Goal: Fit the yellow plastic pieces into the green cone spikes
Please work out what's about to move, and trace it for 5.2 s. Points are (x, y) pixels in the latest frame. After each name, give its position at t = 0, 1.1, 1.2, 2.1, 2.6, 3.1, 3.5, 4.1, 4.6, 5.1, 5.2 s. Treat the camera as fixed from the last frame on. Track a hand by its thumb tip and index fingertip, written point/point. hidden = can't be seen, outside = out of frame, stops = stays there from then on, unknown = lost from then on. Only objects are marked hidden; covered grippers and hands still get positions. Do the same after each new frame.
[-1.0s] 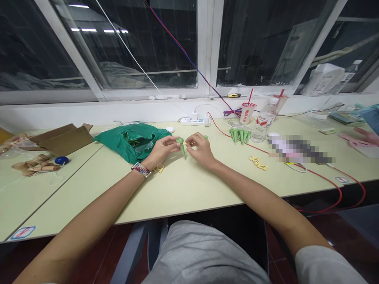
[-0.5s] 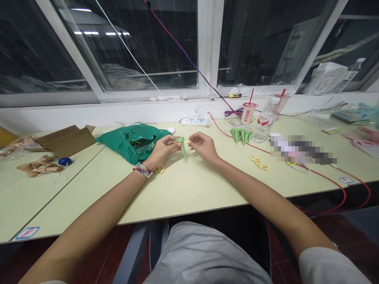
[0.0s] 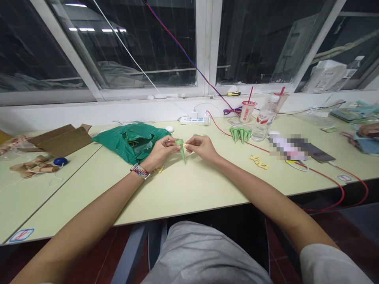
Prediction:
small yellow plastic piece: hidden hidden hidden hidden (259, 154) (238, 138) (190, 147) (191, 150) stops
left hand: (181, 147)/(177, 143) (187, 147)/(186, 138) (186, 147)/(185, 139) (186, 148)/(186, 143) (187, 149)/(186, 145) (188, 149)/(186, 146) (187, 149)/(185, 146) (189, 151)/(188, 148) stops
right hand: (183, 147)/(187, 145) (191, 148)/(192, 144) (210, 145)/(208, 144) (248, 147)/(250, 150) (263, 156)/(259, 155) (237, 141)/(236, 139) (189, 149)/(192, 147) (191, 151)/(191, 151) (191, 150)/(193, 153) (193, 148)/(195, 155) (192, 149)/(196, 156)

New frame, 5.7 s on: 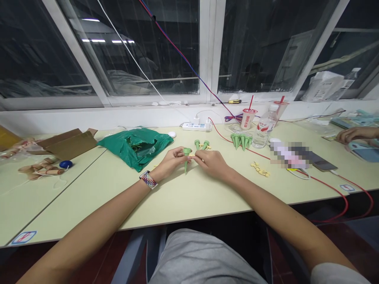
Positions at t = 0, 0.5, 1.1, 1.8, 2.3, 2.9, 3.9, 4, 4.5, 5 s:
green cone spike: (187, 157) (187, 157) (187, 157) (188, 157) (188, 157) (188, 158) (188, 159) (188, 158) (209, 156) (210, 152)
yellow plastic valve piece: (190, 157) (190, 157) (190, 158) (192, 156) (192, 157) (192, 157) (192, 158) (192, 158) (213, 156) (215, 153)
small yellow plastic piece: (192, 157) (192, 155) (194, 157) (193, 155) (194, 156) (194, 156) (194, 158) (194, 158) (215, 157) hidden
right hand: (193, 157)/(196, 161) (193, 157)/(196, 160) (193, 158)/(197, 160) (195, 154)/(196, 163) (195, 154)/(198, 159) (193, 155)/(198, 162) (193, 160)/(195, 161) (194, 161)/(195, 160) (216, 159)/(218, 158) (217, 154)/(220, 155)

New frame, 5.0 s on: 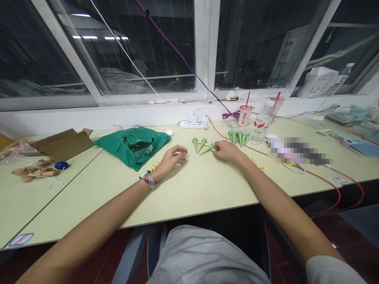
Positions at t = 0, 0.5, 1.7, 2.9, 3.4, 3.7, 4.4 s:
green cone spike: (235, 137) (235, 137) (235, 137) (232, 136) (231, 137) (231, 138) (193, 135)
left hand: (187, 153)/(187, 152) (186, 154)/(187, 153) (187, 154)/(188, 153) (187, 154)/(187, 153) (186, 155)/(187, 154) (187, 155)/(188, 153) (183, 145)/(184, 143)
right hand: (215, 152)/(217, 152) (215, 151)/(216, 152) (214, 150)/(215, 151) (229, 143)/(229, 142) (234, 144)/(231, 140) (236, 143)/(234, 140) (204, 144)/(203, 141)

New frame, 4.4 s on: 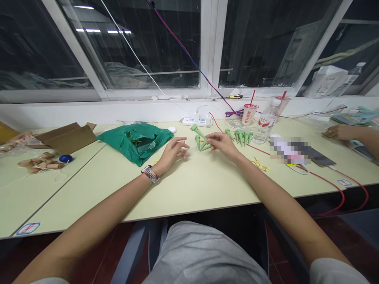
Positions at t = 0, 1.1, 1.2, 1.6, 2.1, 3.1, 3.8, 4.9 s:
green cone spike: (198, 132) (161, 139) (163, 139) (168, 143) (173, 142) (186, 148) (187, 152) (186, 148)
yellow plastic valve piece: hidden hidden (179, 165) (186, 163) (186, 161) (189, 144) (190, 149) (190, 148)
left hand: (186, 141)/(186, 140) (157, 130)/(164, 133) (160, 130)/(166, 134) (166, 134)/(172, 137) (169, 135)/(174, 137) (185, 147)/(185, 144) (188, 152)/(185, 148) (191, 149)/(188, 142)
right hand: (207, 141)/(206, 138) (181, 169)/(173, 172) (184, 165)/(179, 168) (188, 159)/(182, 162) (189, 162)/(186, 161) (190, 145)/(191, 145) (187, 152)/(191, 150) (258, 153)/(260, 155)

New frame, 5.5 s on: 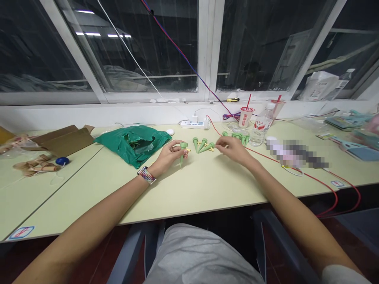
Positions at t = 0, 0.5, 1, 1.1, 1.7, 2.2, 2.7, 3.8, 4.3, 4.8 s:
small yellow plastic piece: (215, 148) (190, 149) (190, 152) (190, 151) (190, 151) (190, 151) (191, 153) stops
right hand: (217, 146)/(217, 149) (194, 149)/(192, 152) (192, 151)/(191, 155) (193, 151)/(191, 154) (194, 150)/(193, 154) (193, 151)/(193, 154) (189, 154)/(195, 156) (192, 150)/(195, 157) (190, 155)/(193, 156) (191, 154)/(195, 158)

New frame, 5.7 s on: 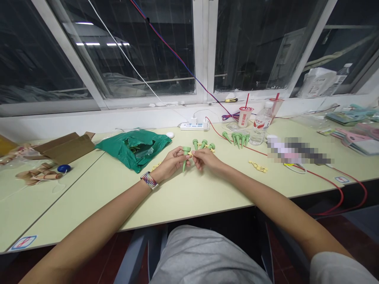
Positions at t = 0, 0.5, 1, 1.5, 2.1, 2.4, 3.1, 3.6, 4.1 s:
green cone spike: (186, 155) (187, 156) (187, 155) (186, 155) (188, 153) (188, 153) (196, 160) (209, 156) (209, 154)
yellow plastic valve piece: (189, 155) (190, 155) (190, 154) (190, 154) (191, 154) (191, 154) (198, 166) (215, 157) (214, 156)
small yellow plastic piece: (191, 155) (192, 155) (193, 153) (193, 154) (193, 154) (193, 154) (200, 168) (216, 160) (214, 158)
left hand: (191, 158)/(189, 154) (191, 158)/(189, 155) (190, 157)/(189, 154) (191, 156)/(189, 154) (191, 156)/(188, 153) (192, 156)/(190, 153) (196, 165)/(197, 167) stops
right hand: (191, 151)/(196, 163) (192, 155)/(195, 162) (193, 155)/(196, 159) (192, 155)/(195, 158) (192, 151)/(197, 160) (194, 149)/(196, 159) (199, 163)/(201, 162) (216, 154)/(220, 156) (215, 153)/(220, 156)

